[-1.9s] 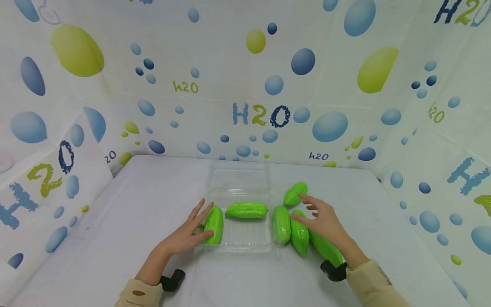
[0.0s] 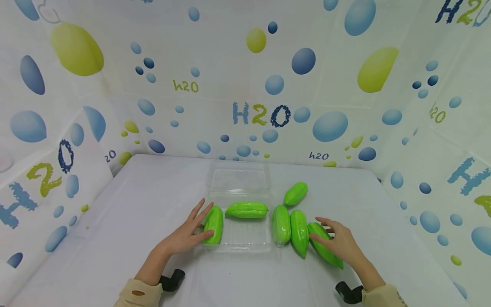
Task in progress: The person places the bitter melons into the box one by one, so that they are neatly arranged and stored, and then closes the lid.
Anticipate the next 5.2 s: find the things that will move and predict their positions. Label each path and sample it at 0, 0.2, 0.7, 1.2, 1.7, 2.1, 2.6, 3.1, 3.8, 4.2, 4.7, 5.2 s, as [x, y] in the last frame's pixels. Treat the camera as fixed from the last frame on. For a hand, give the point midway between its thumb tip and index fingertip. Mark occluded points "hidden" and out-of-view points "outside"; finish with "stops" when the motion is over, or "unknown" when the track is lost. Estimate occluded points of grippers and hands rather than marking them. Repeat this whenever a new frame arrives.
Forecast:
green bitter melon: [325, 246] [325, 246] [325, 244] [325, 242] [324, 235] [323, 231] [316, 226] [310, 222] [294, 218] [289, 217] [283, 217] [277, 215]
right hand: [307, 226] [307, 227] [309, 232] [310, 230] [311, 223] [309, 219] [304, 215] [297, 212] [283, 209] [278, 209] [271, 209] [264, 208]

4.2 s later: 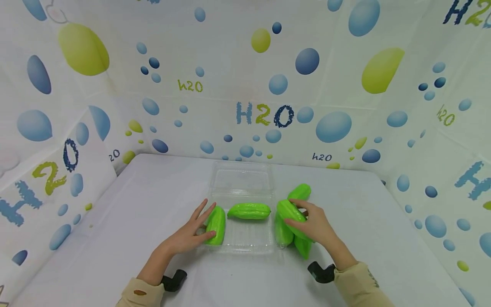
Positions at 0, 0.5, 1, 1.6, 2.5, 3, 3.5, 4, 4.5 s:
green bitter melon: [293, 219] [286, 219] [280, 217] [268, 216] [255, 218] [250, 220] [248, 225] [247, 230] [247, 229]
right hand: [281, 210] [274, 210] [267, 209] [255, 209] [242, 212] [239, 215] [236, 221] [235, 228] [235, 228]

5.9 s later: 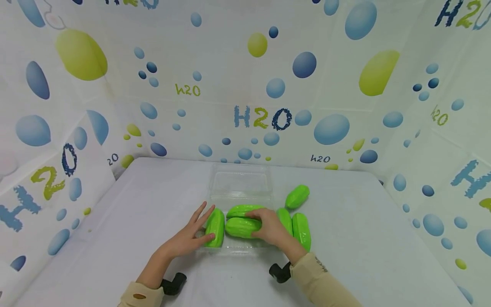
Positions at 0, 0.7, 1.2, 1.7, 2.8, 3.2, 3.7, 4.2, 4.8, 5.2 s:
right hand: [242, 225] [242, 219] [244, 210] [254, 204] [284, 192] [290, 192] [291, 191] [292, 194] stops

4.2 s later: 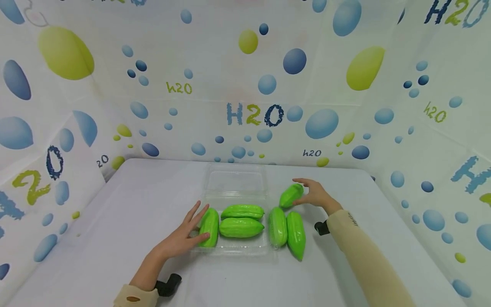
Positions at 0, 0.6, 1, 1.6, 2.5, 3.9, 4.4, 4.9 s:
green bitter melon: [292, 195] [291, 196] [290, 197] [290, 197] [296, 194] [284, 200] [275, 205] [266, 211]
right hand: [287, 192] [287, 193] [288, 194] [289, 196] [295, 193] [284, 199] [275, 204] [264, 210]

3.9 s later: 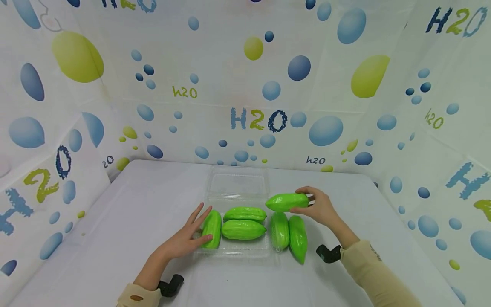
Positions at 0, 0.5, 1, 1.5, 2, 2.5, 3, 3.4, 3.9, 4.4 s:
green bitter melon: [288, 202] [279, 207] [269, 212] [261, 219] [254, 225] [249, 232] [244, 239] stops
right hand: [287, 202] [278, 207] [267, 212] [260, 219] [254, 223] [247, 231] [244, 239] [244, 238] [244, 236] [246, 223]

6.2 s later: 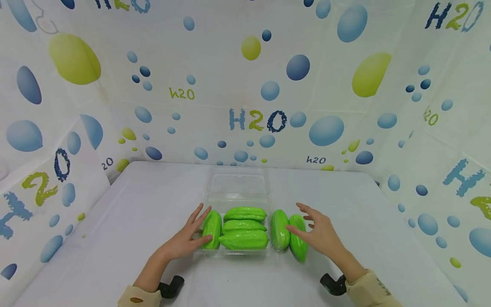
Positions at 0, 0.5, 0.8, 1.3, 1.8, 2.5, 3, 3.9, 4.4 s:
green bitter melon: [298, 238] [298, 238] [298, 238] [298, 238] [299, 237] [301, 222] [295, 217] [271, 220] [255, 223]
right hand: [285, 216] [287, 219] [286, 223] [287, 232] [287, 232] [291, 218] [285, 212] [261, 214] [245, 216]

